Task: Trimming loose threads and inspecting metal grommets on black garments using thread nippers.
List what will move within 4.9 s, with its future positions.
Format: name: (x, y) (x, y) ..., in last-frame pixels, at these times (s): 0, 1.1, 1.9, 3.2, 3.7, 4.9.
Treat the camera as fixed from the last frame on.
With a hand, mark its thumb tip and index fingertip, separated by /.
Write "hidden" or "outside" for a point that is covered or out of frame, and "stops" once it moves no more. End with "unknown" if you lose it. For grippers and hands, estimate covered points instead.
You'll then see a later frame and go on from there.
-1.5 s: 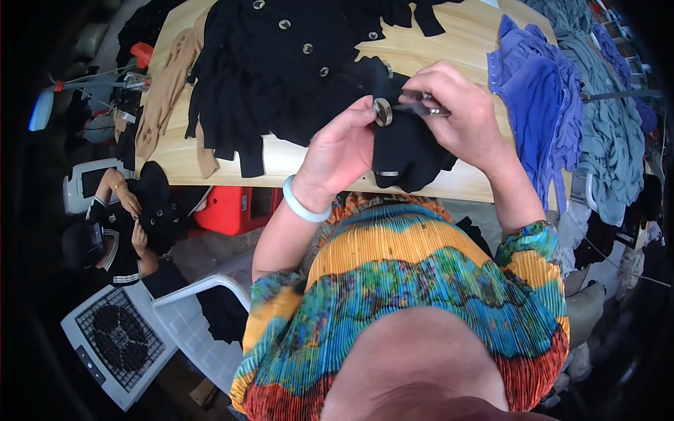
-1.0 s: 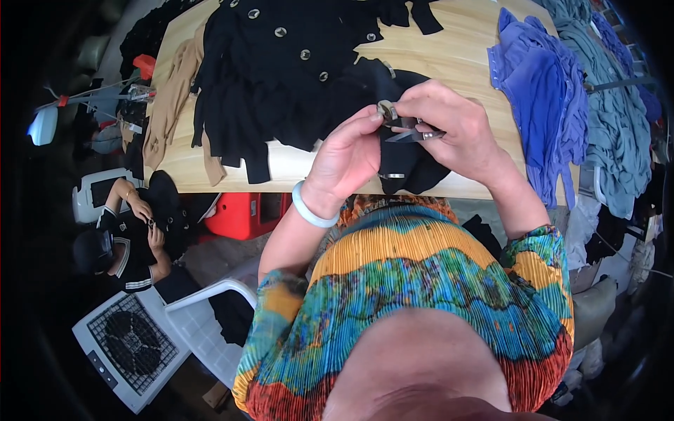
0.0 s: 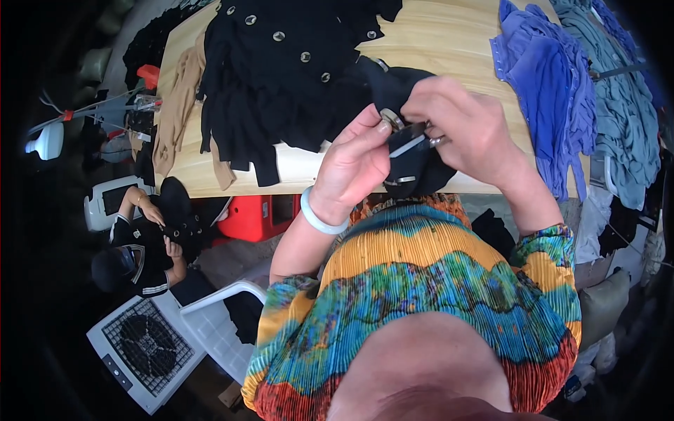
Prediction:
black buttoned cardigan: (409, 147) (411, 97) hidden (404, 108) (464, 95) (410, 109)
thread nippers: (416, 138) (428, 135) (426, 129) (427, 111) (410, 107) (434, 15)
left hand: (381, 126)/(391, 104) (374, 130)/(380, 88) unknown
right hand: (435, 118)/(419, 107) (416, 146)/(424, 125) (414, 140)/(422, 122) (417, 121)/(425, 109) (402, 136)/(398, 75) (406, 28)/(407, 20)

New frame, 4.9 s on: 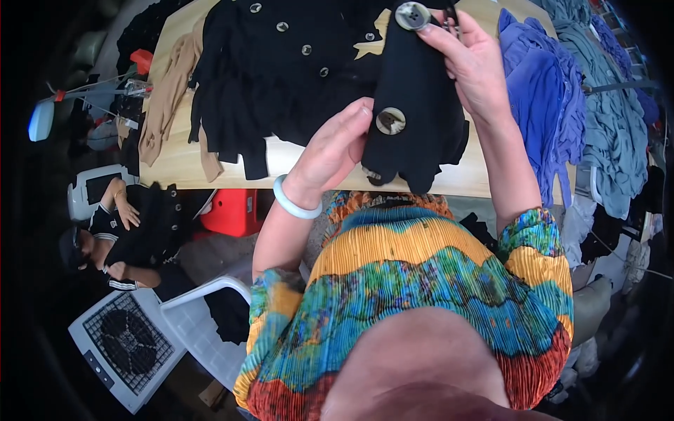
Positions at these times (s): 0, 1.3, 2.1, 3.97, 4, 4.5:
black buttoned cardigan: (419, 105) (407, 150) (412, 150) (414, 113) (413, 111) (429, 93)
thread nippers: (451, 19) (417, 117) (428, 110) (465, 98) (466, 104) (434, 141)
left hand: (366, 106)/(391, 104) (370, 102)/(387, 96) (377, 100)/(392, 96) (371, 126)/(387, 96) (369, 125)/(384, 93) (379, 124)/(384, 90)
right hand: (423, 27)/(424, 20) (417, 129)/(424, 107) (419, 124)/(415, 92) (446, 103)/(451, 83) (445, 112)/(455, 86) (419, 153)/(427, 130)

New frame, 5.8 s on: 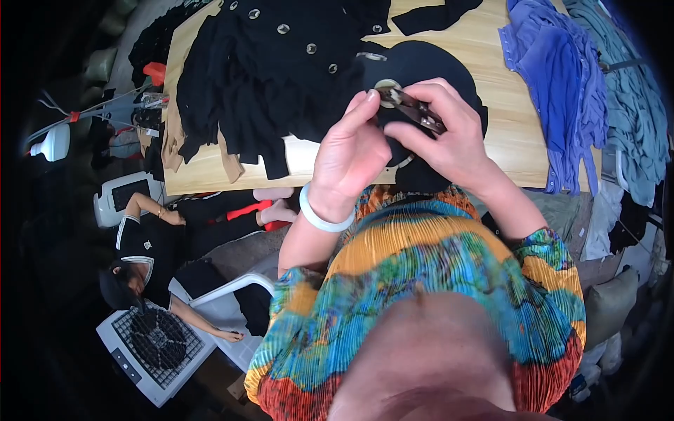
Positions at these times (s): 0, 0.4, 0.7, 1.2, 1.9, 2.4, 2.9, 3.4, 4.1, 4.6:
black buttoned cardigan: (423, 69) (397, 128) (406, 129) (423, 132) (414, 79) (422, 80) (428, 78) (424, 77) (424, 78) (420, 74)
thread nippers: (416, 109) (432, 104) (423, 87) (410, 57) (430, 112) (429, 118) (429, 114) (428, 113) (423, 117) (432, 105)
left hand: (361, 91)/(383, 81) (359, 90)/(371, 85) (347, 88)/(381, 90) (385, 115)/(400, 117) (374, 100)/(376, 101) (372, 101)/(380, 94) (371, 112)/(383, 103) (370, 101)/(379, 96) stops
right hand: (401, 125)/(410, 95) (405, 113)/(412, 90) (397, 100)/(402, 78) (389, 73)/(394, 50) (424, 126)/(434, 104) (421, 131)/(430, 109) (422, 122)/(430, 108) (429, 127)/(436, 105) (419, 129)/(427, 110) (419, 114)/(427, 99)

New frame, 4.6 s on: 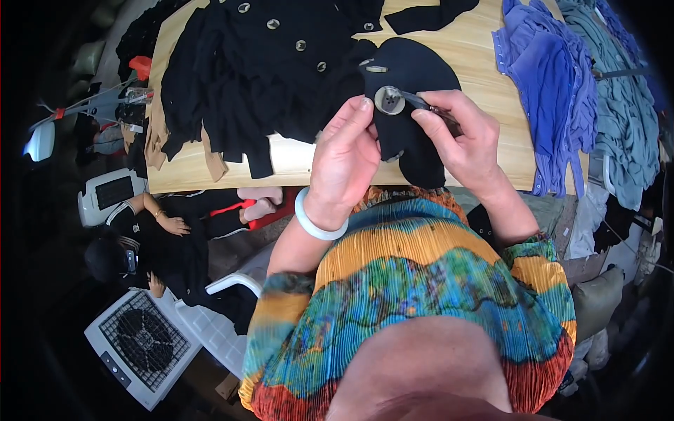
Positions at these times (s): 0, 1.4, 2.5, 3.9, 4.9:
black buttoned cardigan: (419, 76) (411, 72) (400, 125) (414, 94) (396, 102)
thread nippers: (430, 108) (416, 116) (464, 139) (412, 142) (434, 133)
left hand: (366, 100)/(376, 94) (372, 111)/(386, 106) (344, 146)/(380, 108) (351, 134)/(368, 94) (326, 84)/(361, 69)
right hand: (416, 116)/(424, 102) (399, 130)/(400, 86) (428, 139)/(432, 124) (400, 153)/(409, 132) (407, 142)/(421, 103)

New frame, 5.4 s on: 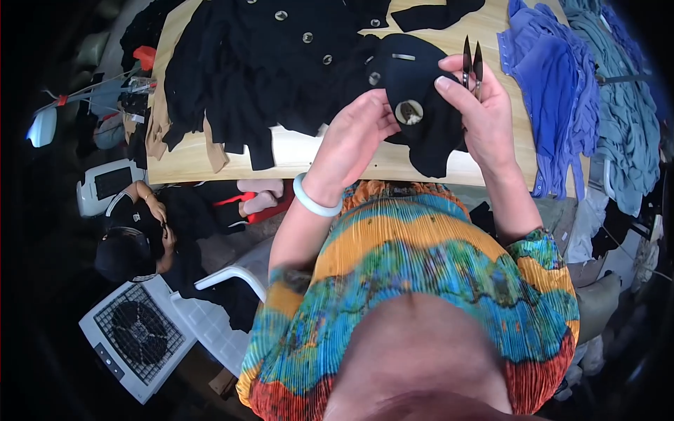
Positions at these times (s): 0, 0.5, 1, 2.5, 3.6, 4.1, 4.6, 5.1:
black buttoned cardigan: (427, 95) (402, 112) (409, 67) (423, 80) (421, 89) (411, 105) (431, 94) (414, 114)
thread nippers: (472, 69) (456, 76) (423, 127) (434, 145) (466, 99) (465, 91) (456, 84) (445, 89)
left hand: (370, 92)/(399, 89) (354, 115)/(383, 93) (370, 112)/(385, 101) (367, 126)/(377, 89) (371, 114)/(391, 79) (359, 68)/(389, 56) (361, 74)/(397, 83) (375, 115)/(393, 97)
right hand: (439, 84)/(441, 66) (428, 85)/(426, 67) (419, 122)/(409, 103) (421, 158)/(427, 134) (445, 111)/(456, 82) (435, 90)/(439, 81) (425, 94)/(427, 78) (418, 100)/(413, 77)

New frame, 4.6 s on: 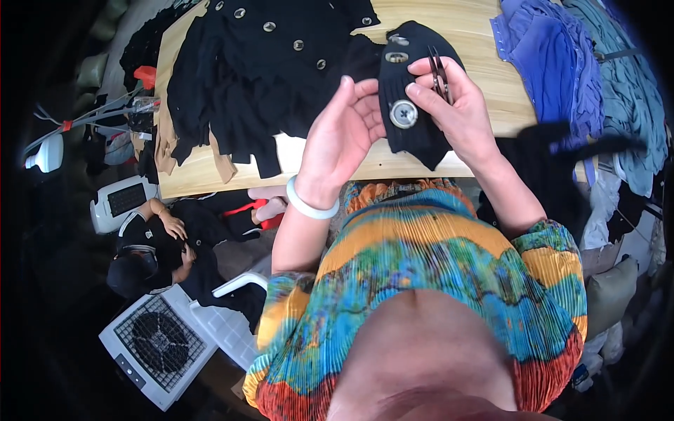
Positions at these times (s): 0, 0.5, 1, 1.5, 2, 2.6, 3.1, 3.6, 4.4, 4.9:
black buttoned cardigan: (416, 89) (401, 112) (410, 68) (402, 82) (403, 75) (403, 73) (399, 74) (399, 74) (399, 83) (410, 99)
thread nippers: (440, 76) (429, 83) (421, 122) (463, 107) (421, 129) (408, 123) (411, 124) (397, 111) (423, 94) (441, 56)
left hand: (344, 78)/(382, 82) (362, 117)/(379, 97) (364, 128)/(373, 106) (361, 136)/(369, 100) (350, 122)/(351, 89) (357, 127)/(358, 97) (349, 130)/(353, 95) (337, 116)/(354, 84) (370, 126)/(375, 108) (436, 164)/(436, 148)
right hand: (409, 91)/(411, 74) (402, 97)/(396, 74) (404, 123)/(399, 110) (420, 112)/(425, 98) (407, 148)/(414, 121) (400, 133)/(404, 112) (398, 135)/(408, 114) (391, 130)/(399, 104) (410, 109)/(419, 94) (432, 57)/(436, 51)

